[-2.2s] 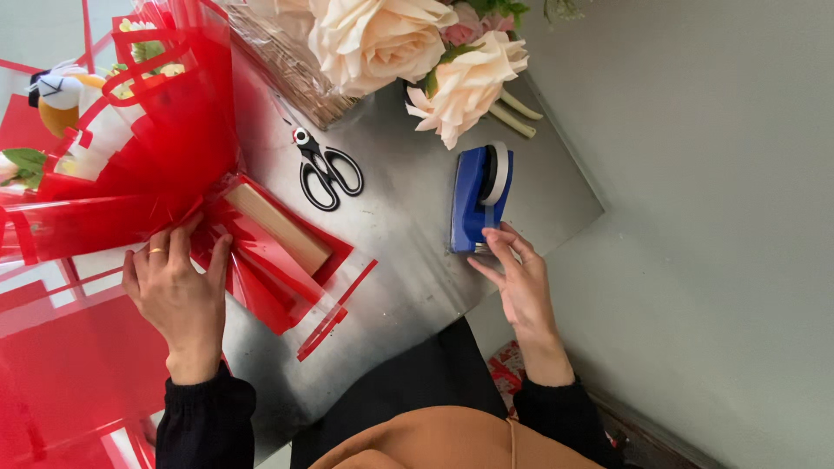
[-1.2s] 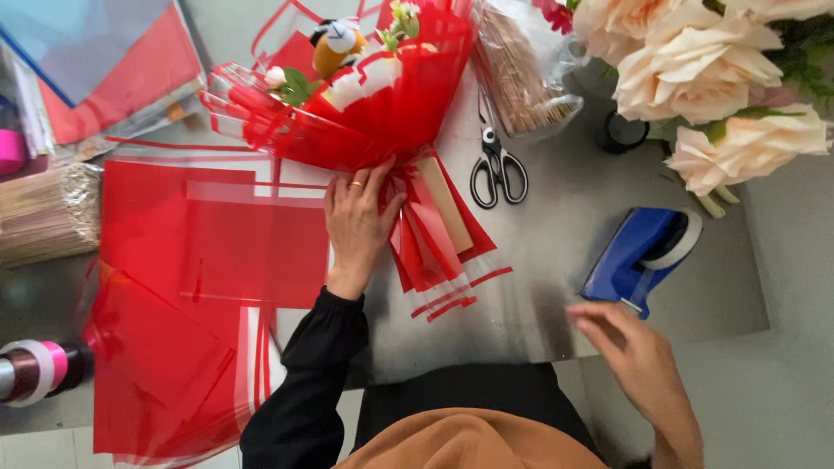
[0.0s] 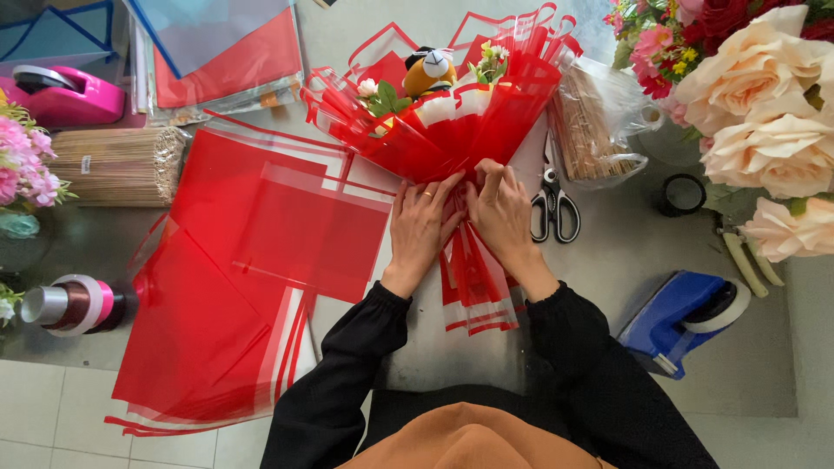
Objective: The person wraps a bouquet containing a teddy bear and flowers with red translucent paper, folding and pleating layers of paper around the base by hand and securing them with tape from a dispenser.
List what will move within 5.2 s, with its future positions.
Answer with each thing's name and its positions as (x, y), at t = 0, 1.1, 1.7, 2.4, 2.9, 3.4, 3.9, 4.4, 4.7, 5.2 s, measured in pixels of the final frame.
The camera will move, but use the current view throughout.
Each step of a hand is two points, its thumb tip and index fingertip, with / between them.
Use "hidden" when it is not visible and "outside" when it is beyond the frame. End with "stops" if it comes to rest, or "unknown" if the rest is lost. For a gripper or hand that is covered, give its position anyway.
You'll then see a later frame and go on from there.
left hand: (459, 214)/(459, 173) (464, 211)/(453, 190) (465, 211)/(454, 188) (460, 214)/(457, 190) (443, 217)/(442, 190) stops
right hand: (467, 184)/(476, 169) (474, 181)/(495, 167) (474, 200)/(484, 185) (491, 201)/(496, 180) (708, 373)/(699, 367) (680, 364)/(671, 365) (643, 372)/(639, 380) (572, 299)/(563, 286) (445, 213)/(445, 192) (441, 183)/(438, 178)

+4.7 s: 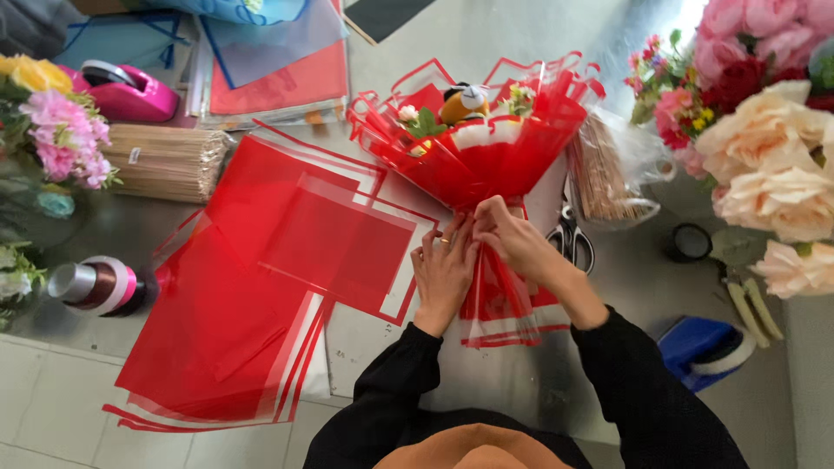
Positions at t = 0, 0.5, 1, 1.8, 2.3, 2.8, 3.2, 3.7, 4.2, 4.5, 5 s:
red translucent wrapping sheet: (216, 300) (216, 300) (216, 300) (216, 300) (216, 300) (216, 300) (216, 300) (216, 300) (216, 300) (216, 300) (227, 326)
left hand: (476, 244)/(470, 221) (474, 242)/(468, 220) (472, 245)/(467, 225) (439, 218)/(430, 216) (447, 210)/(448, 210) (450, 208)/(452, 213) (454, 207)/(458, 212) (458, 210)/(447, 209) (365, 278)/(353, 269) (328, 314)/(305, 291) (252, 343)/(230, 333)
right hand: (475, 236)/(477, 216) (470, 209)/(469, 204) (468, 208)/(465, 199) (477, 209)/(465, 196) (475, 204)/(467, 194) (474, 204)/(470, 189) (470, 203)/(472, 182) (479, 194)/(472, 185) (488, 259)/(511, 253) (570, 304)/(586, 304) (577, 315)/(594, 317)

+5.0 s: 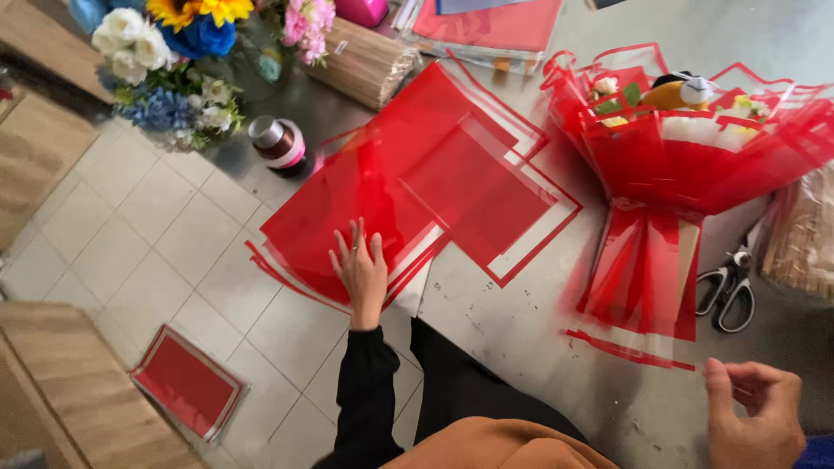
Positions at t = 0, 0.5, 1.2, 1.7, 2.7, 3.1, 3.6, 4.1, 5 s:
red translucent wrapping sheet: (358, 215) (553, 263) (662, 323) (653, 321) (691, 322) (702, 326) (702, 335) (715, 346) (712, 362)
left hand: (377, 236)/(360, 221) (516, 265)/(551, 251) (602, 297)/(597, 300) (641, 277)/(616, 279) (697, 332)/(700, 328) (715, 335)/(713, 324) (741, 357)/(722, 337) (724, 358)/(725, 350) (737, 372)/(744, 365)
right hand: (714, 358)/(735, 370) (552, 328)/(562, 296) (745, 363)/(740, 338) (744, 315)/(741, 319) (721, 343)/(711, 338) (723, 352)/(725, 349) (718, 360)/(738, 360) (758, 378)/(775, 367) (763, 390)/(761, 387)

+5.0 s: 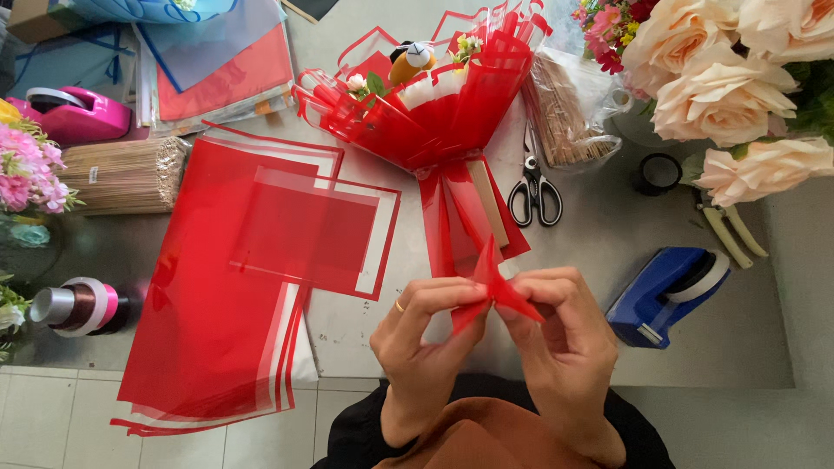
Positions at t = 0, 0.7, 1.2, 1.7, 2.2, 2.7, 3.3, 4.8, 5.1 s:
red translucent wrapping sheet: (490, 289) (489, 307) (491, 324) (475, 316) (485, 330) (469, 333) (479, 344) (448, 383) (457, 380)
left hand: (485, 298)/(478, 294) (489, 307)/(473, 307) (489, 334)/(480, 325) (480, 325)/(459, 316) (490, 356)/(469, 329) (468, 338)/(449, 332) (478, 367)/(404, 321) (480, 374)/(488, 253) (476, 368)/(494, 260)
right hand: (507, 300)/(508, 298) (508, 316)/(505, 311) (506, 339)/(505, 333) (493, 336)/(493, 322) (505, 343)/(510, 316) (487, 351)/(498, 337) (496, 350)/(500, 348) (507, 338)/(515, 336) (492, 331)/(489, 353)

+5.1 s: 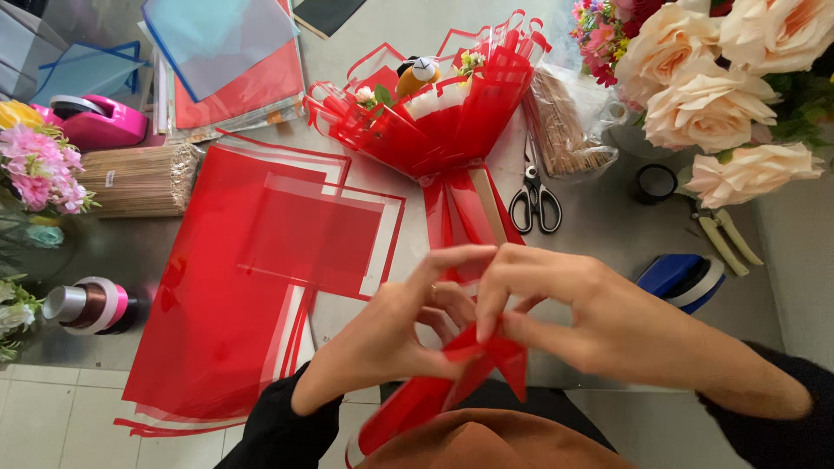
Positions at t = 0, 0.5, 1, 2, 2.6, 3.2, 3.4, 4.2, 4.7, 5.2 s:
red translucent wrapping sheet: (456, 369) (458, 290) (460, 285) (476, 331) (480, 299) (486, 288) (474, 289) (397, 217) (417, 230) (419, 230)
left hand: (474, 359)/(492, 257) (462, 271)/(418, 198) (464, 295)/(409, 197) (478, 326)/(448, 199) (482, 272)/(452, 176) (490, 250)/(478, 220) (490, 247)/(471, 237) (334, 164)/(335, 151) (344, 182)/(348, 170) (343, 189)/(341, 178)
right hand: (489, 321)/(487, 342) (475, 281)/(492, 261) (481, 289)/(478, 280) (501, 320)/(498, 281) (501, 259)/(496, 257) (502, 229)/(494, 226) (495, 232)/(483, 221) (531, 327)/(547, 286) (541, 265)/(525, 269) (492, 304)/(506, 293)

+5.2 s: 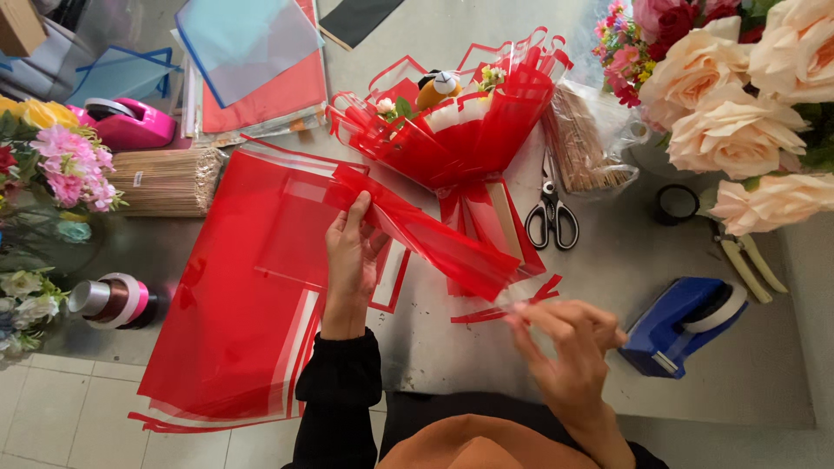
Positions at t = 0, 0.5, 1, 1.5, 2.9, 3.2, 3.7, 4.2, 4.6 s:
red translucent wrapping sheet: (437, 242) (428, 263) (444, 276) (494, 299) (492, 279) (500, 294) (498, 286) (497, 280) (483, 289)
left hand: (363, 198)/(362, 187) (367, 207)/(364, 189) (386, 212)/(386, 195) (492, 274)/(481, 262) (486, 269)/(489, 250) (492, 269)/(495, 256) (495, 261)/(477, 240) (490, 263)/(486, 250) (483, 264)/(475, 235)
right hand: (507, 319)/(523, 310) (552, 359)/(571, 343) (523, 316)/(511, 331) (503, 280)/(504, 254) (506, 266)/(509, 251) (510, 256)/(514, 231) (514, 253)/(514, 245) (512, 259)/(511, 243) (504, 260)/(500, 243)

